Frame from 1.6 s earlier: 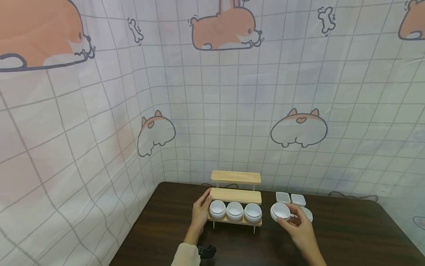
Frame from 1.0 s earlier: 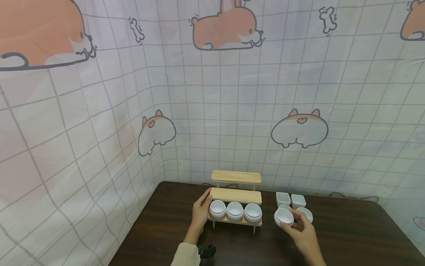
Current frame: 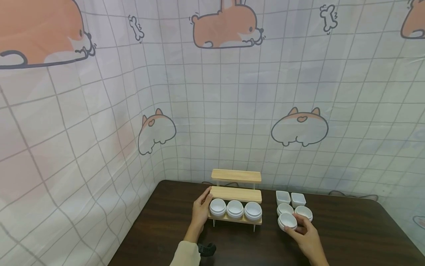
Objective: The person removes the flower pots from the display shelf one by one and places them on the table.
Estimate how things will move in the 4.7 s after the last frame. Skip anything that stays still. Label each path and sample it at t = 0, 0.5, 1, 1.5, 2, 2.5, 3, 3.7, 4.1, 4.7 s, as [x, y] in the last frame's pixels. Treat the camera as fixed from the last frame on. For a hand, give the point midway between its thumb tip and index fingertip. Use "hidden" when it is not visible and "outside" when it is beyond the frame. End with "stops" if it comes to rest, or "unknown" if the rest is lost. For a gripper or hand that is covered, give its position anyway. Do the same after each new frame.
right hand: [285, 217] [286, 219] [285, 221] [285, 222] [285, 222] [286, 222] [288, 219] [281, 210] [268, 212] [257, 214]

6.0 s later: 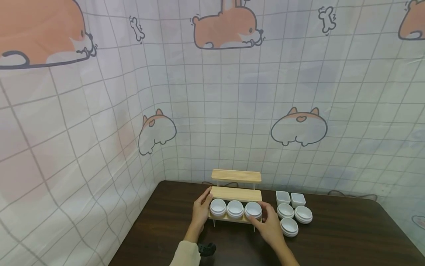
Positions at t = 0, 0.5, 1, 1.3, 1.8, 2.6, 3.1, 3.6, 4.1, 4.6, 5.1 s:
round white flower pot: [253, 211] [253, 211] [255, 211] [258, 211] [264, 213] [286, 213] [301, 217] [308, 222] [309, 226] stops
right hand: [251, 206] [251, 206] [253, 206] [254, 207] [261, 208] [282, 208] [296, 212] [301, 216] [304, 220] stops

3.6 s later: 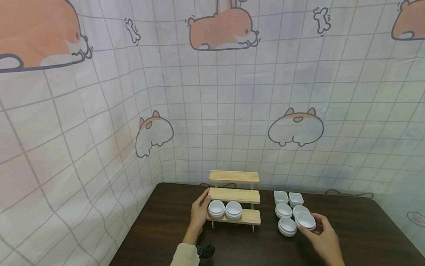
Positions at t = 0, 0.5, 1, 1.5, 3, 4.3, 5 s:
round white flower pot: [305, 222] [307, 226] [307, 228] stops
right hand: [300, 216] [302, 220] [302, 222] [303, 223] [292, 208] [240, 209] [233, 207]

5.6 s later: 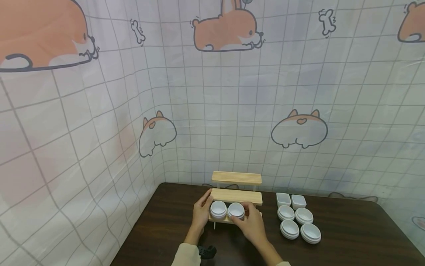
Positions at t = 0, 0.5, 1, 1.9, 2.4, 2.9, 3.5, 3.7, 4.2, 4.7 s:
round white flower pot: [236, 211] [239, 212] [244, 214] [251, 217] [259, 220] [266, 224] [276, 229] [279, 231] [287, 233] [293, 238]
right hand: [234, 208] [237, 208] [241, 210] [248, 212] [255, 215] [262, 219] [272, 223] [276, 224] [283, 227] [287, 232]

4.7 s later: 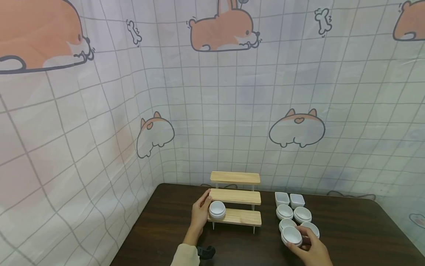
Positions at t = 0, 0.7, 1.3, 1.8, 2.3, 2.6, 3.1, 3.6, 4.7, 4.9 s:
round white flower pot: [292, 236] [293, 242] [294, 245] stops
right hand: [286, 231] [289, 236] [289, 240] [291, 242] [291, 242] [291, 242] [292, 240] [295, 232] [259, 211] [254, 211]

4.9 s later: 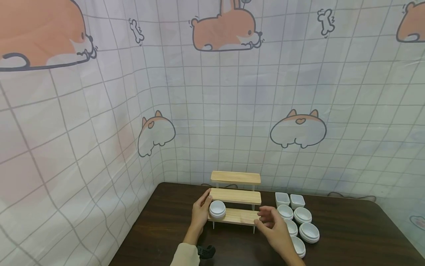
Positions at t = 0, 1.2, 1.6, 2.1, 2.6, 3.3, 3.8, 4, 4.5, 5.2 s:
round white flower pot: [217, 209] [217, 209] [217, 209] [218, 209] [218, 210] [230, 213] [240, 216] [246, 218] [265, 219] [290, 223]
right hand: [254, 211] [229, 205] [222, 205] [217, 205] [217, 206] [228, 209] [238, 212] [243, 213] [260, 214] [285, 217]

